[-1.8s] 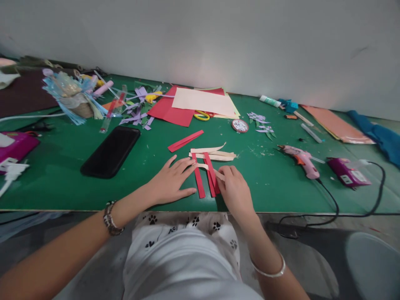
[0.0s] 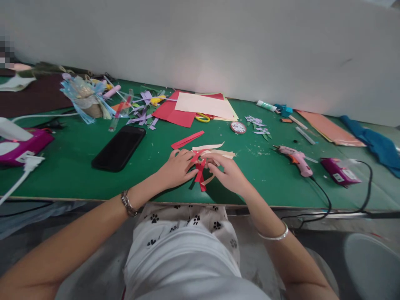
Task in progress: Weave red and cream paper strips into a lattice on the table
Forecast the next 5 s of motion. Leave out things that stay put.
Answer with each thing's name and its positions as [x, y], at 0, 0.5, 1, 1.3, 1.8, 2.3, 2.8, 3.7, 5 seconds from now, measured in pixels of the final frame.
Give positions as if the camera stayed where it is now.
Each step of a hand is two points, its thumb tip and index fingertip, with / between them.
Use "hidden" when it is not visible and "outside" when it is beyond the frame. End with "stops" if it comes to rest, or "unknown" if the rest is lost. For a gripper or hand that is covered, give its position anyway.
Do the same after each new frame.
cream paper strip: [211, 177] [209, 162] [209, 165] [217, 168] [218, 169] [218, 168] [216, 168] [202, 163] [201, 162]
red paper strip: [196, 159] [195, 159] [200, 165] [200, 167] [202, 170] [202, 172] [207, 171] [208, 171] [210, 168]
left hand: [196, 170]/[196, 164] [198, 163]/[199, 164] [196, 168]/[196, 166] [197, 165]/[197, 165] [195, 160]/[195, 165] [204, 159]/[196, 164] [198, 162]/[198, 165] [200, 167]/[198, 158] [201, 164]/[194, 148]
right hand: [209, 164]/[199, 159] [214, 160]/[202, 158] [204, 184]/[202, 189] [216, 190]/[215, 199] [213, 196]/[209, 202] [218, 195]/[213, 201] [218, 153]/[207, 155] [203, 177]/[202, 160] [205, 169]/[202, 157]

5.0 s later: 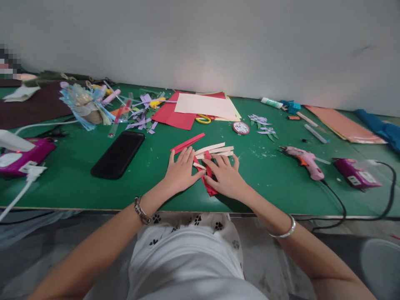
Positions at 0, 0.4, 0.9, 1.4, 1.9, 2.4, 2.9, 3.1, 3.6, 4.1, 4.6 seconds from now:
cream paper strip: [201, 167] [203, 167] [205, 168] [206, 169] [213, 173] [217, 178] [208, 174] [220, 182] [217, 179] [213, 182] [206, 170]
left hand: [201, 169]/[194, 151] [203, 170]/[196, 152] [207, 173]/[197, 151] [197, 177]/[195, 154] [197, 181]/[200, 166] [206, 175]/[208, 172] [204, 173]/[206, 175] [206, 172]/[204, 176] [204, 163]/[202, 171] [202, 163]/[202, 171] [202, 169]/[201, 176]
right hand: [205, 174]/[202, 162] [209, 175]/[204, 162] [212, 173]/[206, 165] [213, 175]/[207, 166] [220, 171]/[219, 165] [217, 176]/[222, 178] [214, 184]/[210, 186] [222, 168]/[209, 168] [226, 169]/[220, 162] [218, 194]/[208, 180] [209, 180]/[206, 173]

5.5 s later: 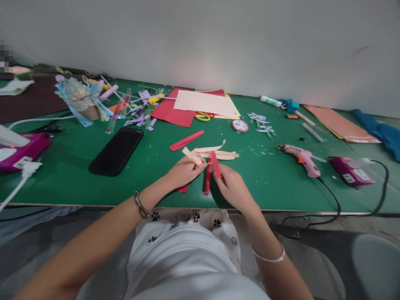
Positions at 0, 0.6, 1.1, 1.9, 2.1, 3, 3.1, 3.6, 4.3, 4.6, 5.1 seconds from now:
cream paper strip: [194, 157] [213, 167] [211, 167] [218, 161] [216, 161] [211, 161] [212, 162] [212, 164] [213, 163] [211, 162] [214, 167]
red paper strip: [216, 165] [224, 162] [228, 160] [215, 171] [215, 171] [215, 171] [215, 171] [215, 171] [216, 171] stops
left hand: [206, 163]/[204, 171] [205, 169]/[204, 170] [203, 165]/[201, 170] [200, 163]/[205, 158] [197, 165]/[201, 149] [194, 169]/[198, 156] [193, 170]/[196, 156] [198, 170]/[201, 154] stops
right hand: [215, 174]/[205, 169] [206, 168]/[203, 168] [217, 166]/[217, 165] [225, 164]/[219, 162] [232, 149]/[226, 155] [217, 163]/[217, 165] [218, 163]/[217, 165] [217, 165]/[216, 167] [220, 165]/[214, 161] [220, 162]/[214, 165] [213, 158]/[210, 153]

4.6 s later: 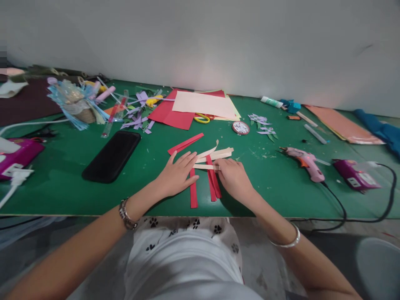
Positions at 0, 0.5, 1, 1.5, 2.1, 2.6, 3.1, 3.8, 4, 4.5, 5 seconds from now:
right hand: [220, 167]/[214, 169] [213, 163]/[209, 157] [217, 173]/[211, 165] [213, 165]/[207, 161] [213, 162]/[210, 158] [215, 163]/[209, 159] [214, 164]/[212, 149] [208, 154]/[208, 157] [209, 156]/[212, 160] [212, 154]/[204, 145] [214, 156]/[209, 157]

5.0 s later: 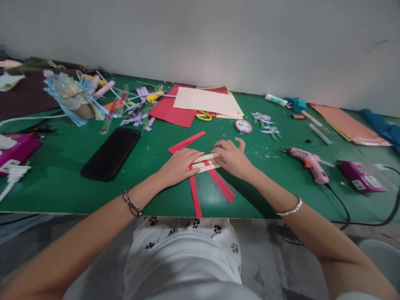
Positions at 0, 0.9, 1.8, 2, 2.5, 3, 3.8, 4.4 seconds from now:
cream paper strip: [209, 167] [211, 166] [205, 170] [203, 171] [203, 170] [208, 170] [215, 162] [215, 163]
red and cream paper lattice: [205, 165] [205, 165] [201, 168] [199, 168] [200, 168] [202, 167] [212, 160] [211, 161]
left hand: [199, 168]/[204, 155] [199, 168]/[204, 156] [194, 175]/[194, 158] [191, 177]/[188, 156] [190, 178]/[190, 159] [193, 169]/[192, 151] [203, 157]/[204, 148] [199, 189]/[202, 165]
right hand: [216, 155]/[210, 156] [218, 154]/[219, 159] [211, 165]/[201, 156] [211, 166]/[201, 156] [212, 165]/[206, 154] [214, 162]/[215, 167] [225, 156]/[215, 147] [224, 157]/[215, 148]

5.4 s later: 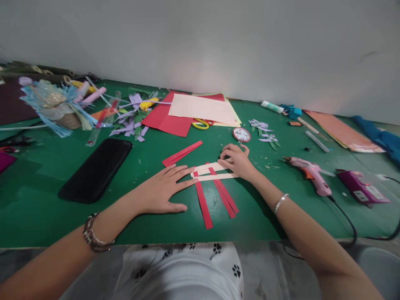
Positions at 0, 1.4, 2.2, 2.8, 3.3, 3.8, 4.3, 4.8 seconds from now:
left hand: [186, 209]/[197, 182] [186, 210]/[197, 183] [185, 209]/[196, 183] [185, 208]/[194, 179] [186, 208]/[192, 180] [187, 205]/[194, 177] [190, 200]/[193, 170] [191, 198]/[193, 172]
right hand: [218, 160]/[221, 163] [213, 171]/[215, 175] [214, 164]/[211, 163] [209, 162]/[214, 166] [192, 162]/[202, 166] [189, 163]/[196, 168] [185, 166]/[191, 171] [204, 141]/[202, 159]

